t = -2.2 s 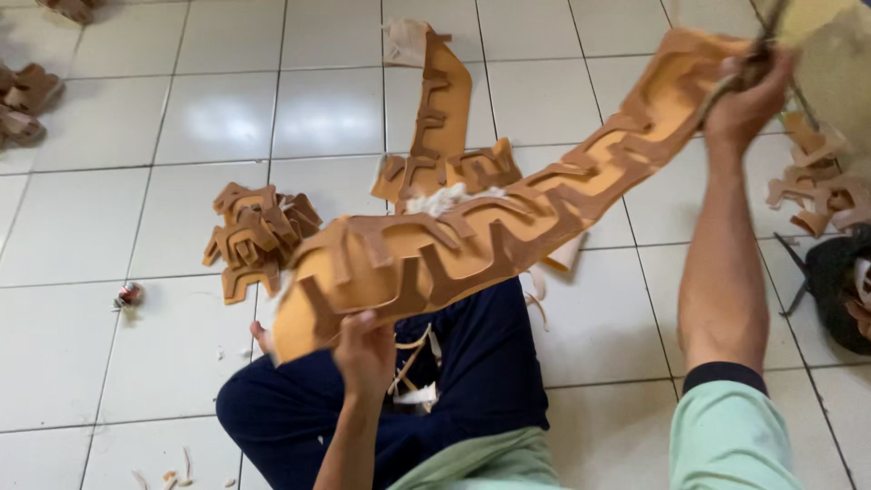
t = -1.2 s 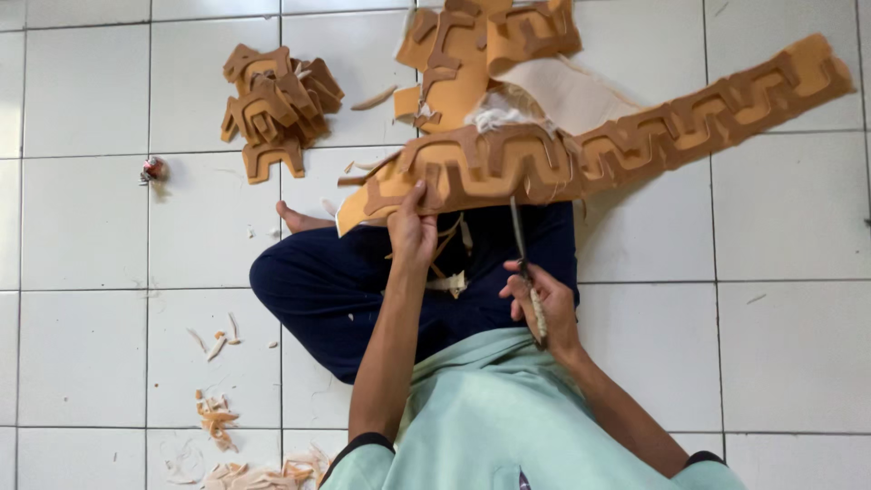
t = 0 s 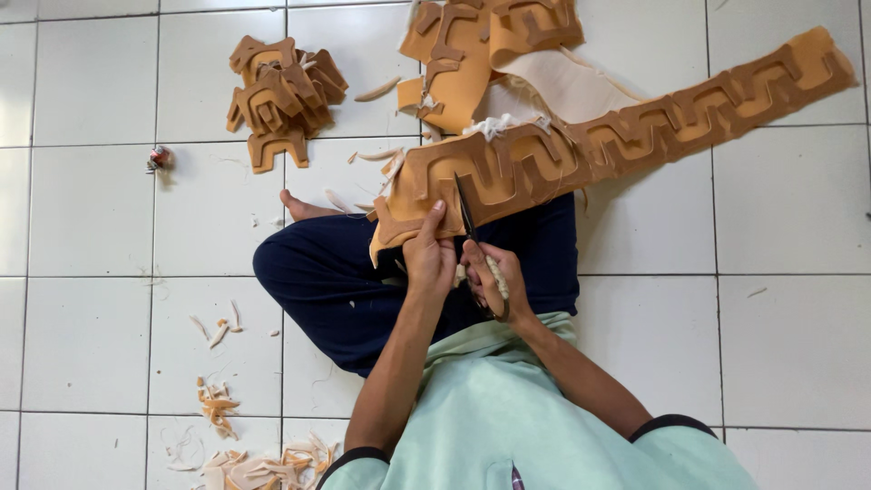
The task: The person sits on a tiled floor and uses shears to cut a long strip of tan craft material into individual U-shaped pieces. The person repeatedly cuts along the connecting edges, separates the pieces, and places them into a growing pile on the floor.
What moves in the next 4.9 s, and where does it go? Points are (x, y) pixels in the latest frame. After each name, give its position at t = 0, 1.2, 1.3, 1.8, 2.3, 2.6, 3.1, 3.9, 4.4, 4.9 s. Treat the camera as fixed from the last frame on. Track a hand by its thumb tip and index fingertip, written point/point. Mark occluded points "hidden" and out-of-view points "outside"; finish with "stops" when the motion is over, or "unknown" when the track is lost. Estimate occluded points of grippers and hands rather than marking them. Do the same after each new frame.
metal shears with wrapped handle: (475, 245) (510, 225) (510, 221) (494, 241) (489, 253) (485, 260) (450, 281) (437, 270) (503, 270) (461, 229)
long tan strip of U-shapes: (606, 143) (610, 137) (607, 138) (596, 142) (585, 147) (583, 148) (570, 151) stops
left hand: (436, 207)/(431, 196) (429, 218)/(427, 193) (431, 217)/(428, 185) (398, 209)/(400, 195) (407, 224)/(402, 203) (363, 190)/(376, 185) (384, 236)/(376, 221) (323, 211)/(320, 192) (333, 211)/(347, 203) (353, 212)/(366, 207)
right hand: (470, 243)/(465, 269) (505, 237)/(507, 237) (503, 239)/(508, 228) (487, 246)/(486, 255) (456, 253)/(465, 261) (453, 264)/(472, 269) (426, 271)/(420, 283) (417, 269)/(418, 259) (474, 268)/(481, 269) (457, 241)/(459, 246)

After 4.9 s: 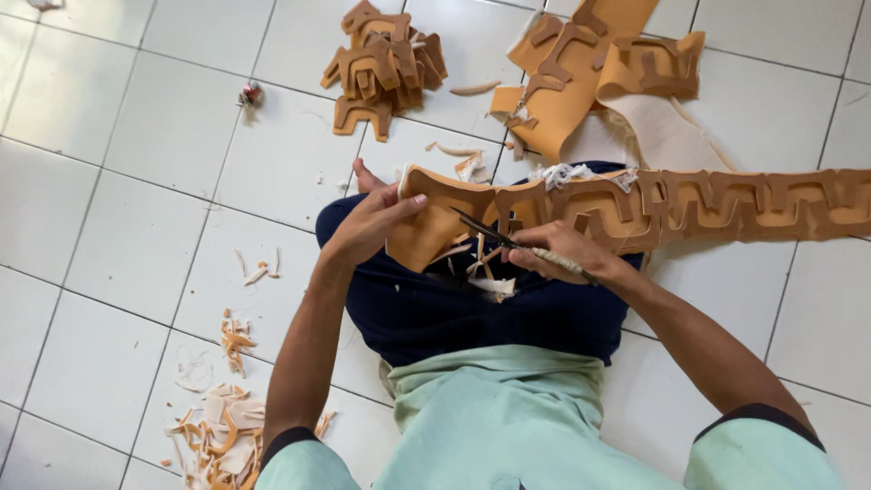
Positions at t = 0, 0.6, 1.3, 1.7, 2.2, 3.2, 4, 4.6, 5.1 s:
metal shears with wrapped handle: (517, 246) (528, 236) (516, 290) (507, 278) (527, 278) (550, 219) (509, 241) (524, 232) (522, 242)
long tan strip of U-shapes: (653, 207) (657, 204) (685, 206) (684, 208) stops
tan U-shaped piece: hidden hidden hidden hidden (496, 249) (458, 219) (417, 190) (418, 178) (433, 169)
left hand: (419, 198)/(431, 196) (416, 189)/(422, 186) (471, 212)/(473, 198) (472, 224)/(476, 206) (448, 191)/(456, 175) (487, 209)/(480, 177) (448, 173)/(377, 161) (455, 185)/(455, 170) (468, 204)/(462, 181)
right hand: (511, 258)/(508, 262) (518, 251)/(523, 251) (511, 300)/(504, 316) (510, 288)/(491, 299) (542, 286)/(511, 298) (509, 223)/(523, 216) (497, 253)/(498, 253) (521, 250)/(512, 252) (522, 260)/(509, 263)

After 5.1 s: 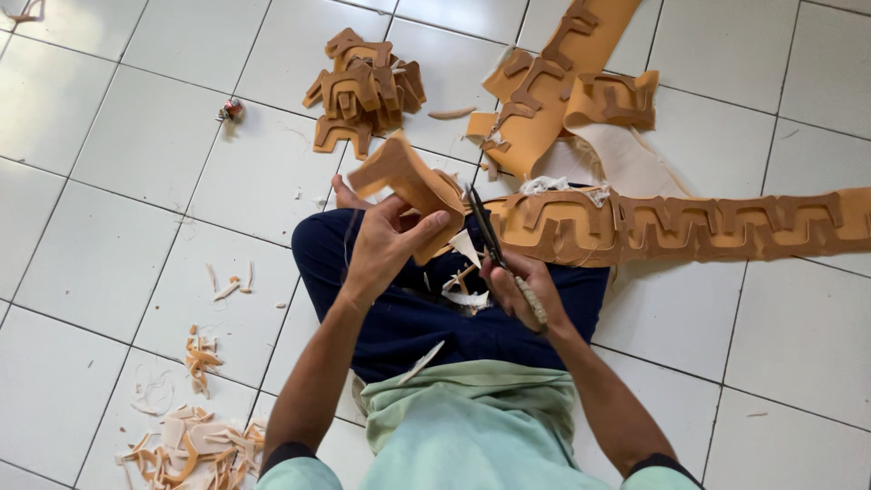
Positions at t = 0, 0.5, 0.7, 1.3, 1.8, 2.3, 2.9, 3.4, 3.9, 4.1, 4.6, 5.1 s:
metal shears with wrapped handle: (497, 256) (494, 264) (495, 263) (493, 269) (496, 270) (496, 269) (488, 281) (517, 261) (501, 265) (508, 265) (522, 229) (516, 228)
tan U-shaped piece: (411, 184) (433, 201) (444, 211) (451, 229) (465, 254) (451, 254) (448, 213) (451, 220) (452, 232) (456, 229) (448, 205) (448, 246)
left hand: (444, 217)/(439, 196) (445, 224)/(442, 189) (452, 219)/(450, 202) (433, 201)/(432, 182) (450, 226)/(446, 210) (451, 229)/(448, 208) (424, 207)/(409, 203) (425, 216)/(419, 215) (435, 229)/(431, 229) (443, 232)/(435, 227) (482, 278)/(467, 257) (461, 250)/(452, 236)
right hand: (497, 272)/(484, 277) (496, 281)/(491, 294) (492, 277)/(481, 282) (487, 283)/(479, 287) (492, 275)/(474, 278) (500, 287)/(486, 293) (513, 287)/(477, 306) (503, 274)/(499, 274) (480, 290)/(507, 254) (488, 285)/(507, 259) (480, 249)/(491, 235) (491, 238)/(500, 226)

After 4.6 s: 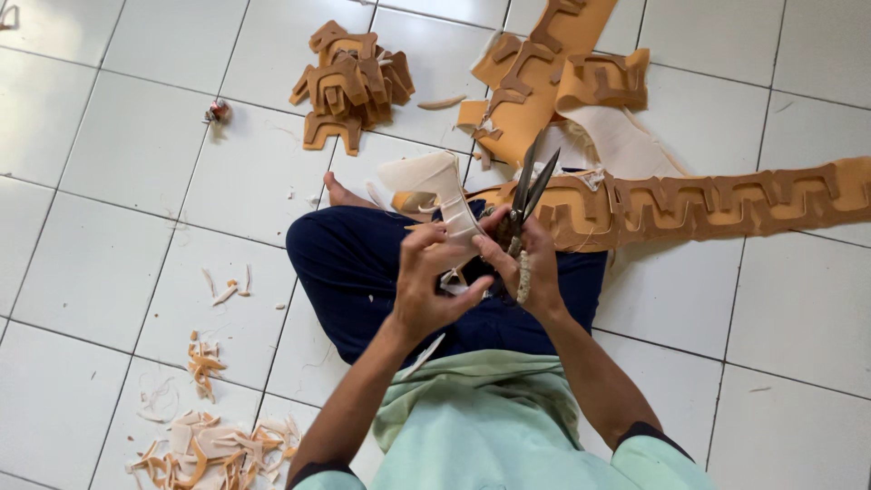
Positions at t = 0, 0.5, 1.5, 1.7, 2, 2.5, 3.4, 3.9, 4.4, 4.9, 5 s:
metal shears with wrapped handle: (519, 218) (512, 216) (495, 240) (493, 238) (495, 242) (517, 247) (474, 200) (462, 204) (462, 203) (464, 198) (472, 203)
tan U-shaped piece: (442, 197) (444, 239) (406, 214) (415, 216) (419, 220) (378, 138) (332, 45) (319, 16) (330, 40) stops
left hand: (481, 269)/(464, 249) (458, 242)/(448, 229) (436, 229)/(424, 212) (448, 236)/(436, 216) (451, 238)/(440, 220) (326, 76)/(322, 37) (345, 79)/(341, 70) outside (318, 121)/(310, 101) (398, 144)/(397, 149) (426, 156)/(423, 181)
right hand: (477, 240)/(487, 226) (487, 228)/(496, 215) (482, 267)/(511, 233) (482, 263)/(508, 226) (483, 273)/(506, 238) (506, 258)/(505, 265) (478, 199)/(464, 214) (457, 203)/(451, 217) (459, 199)/(454, 212) (465, 193)/(453, 209) (476, 196)/(458, 211)

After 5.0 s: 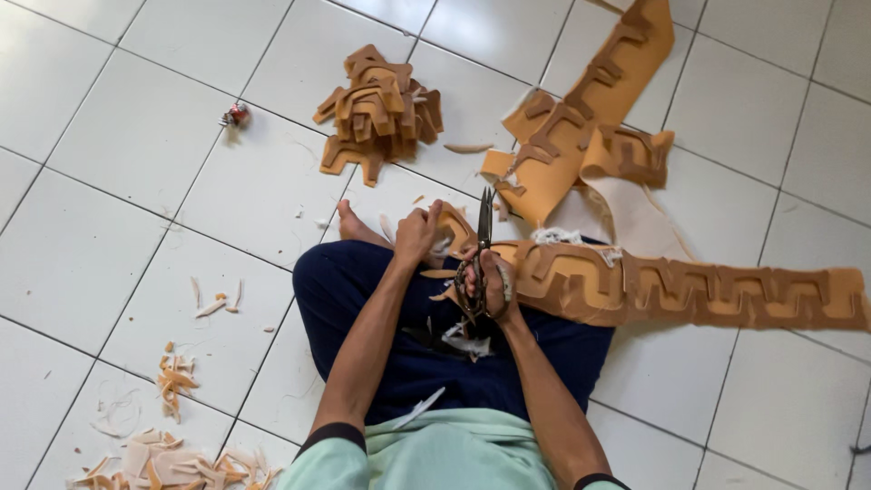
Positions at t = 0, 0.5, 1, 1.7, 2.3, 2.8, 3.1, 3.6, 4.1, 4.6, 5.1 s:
metal shears with wrapped handle: (482, 252) (486, 306) (466, 331) (468, 314) (473, 314) (486, 321) (484, 320) (490, 331) (493, 336) (483, 333) (498, 321)
tan U-shaped piece: hidden (427, 204) (414, 243) (415, 256) (409, 256) (414, 251) (417, 247) (429, 246) (440, 263) (432, 271) (420, 272)
left hand: (441, 194)/(432, 216) (451, 208)/(446, 209) (442, 252)/(435, 236) (442, 268)/(437, 252) (436, 277)/(434, 257) (444, 270)/(437, 247) (445, 275)/(439, 250) (447, 289)/(442, 262) (462, 285)/(457, 264) (433, 258)/(437, 249) (444, 271)/(443, 256)
right hand: (487, 247)/(466, 257) (473, 311)/(468, 311) (461, 333)/(448, 339) (461, 321)/(451, 335) (469, 333)/(461, 336) (484, 339)/(467, 334) (486, 337)/(469, 341) (493, 353)/(469, 337) (483, 345)/(471, 340) (484, 347)/(470, 350) (501, 341)/(480, 341)

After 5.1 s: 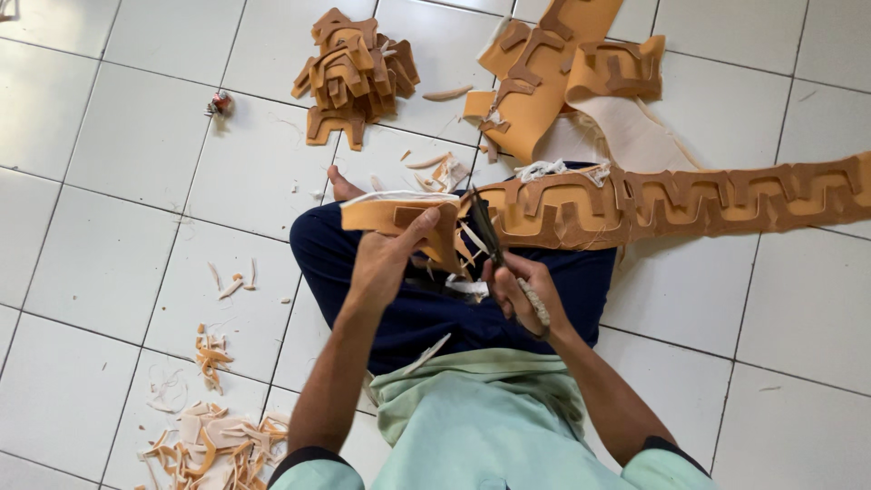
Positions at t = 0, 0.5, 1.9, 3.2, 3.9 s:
metal shears with wrapped handle: (497, 256) (496, 267) (492, 264) (519, 242) (531, 253)
tan U-shaped piece: (415, 222) (407, 208) (436, 222) (346, 84) (346, 84)
left hand: (432, 213)/(433, 201) (432, 234)/(426, 219) (437, 243)/(437, 229) (392, 143)/(370, 134) (484, 229)/(477, 224)
right hand: (499, 272)/(484, 280) (488, 286)/(491, 290) (498, 281)/(480, 283) (524, 238)/(508, 260) (532, 259)/(511, 264)

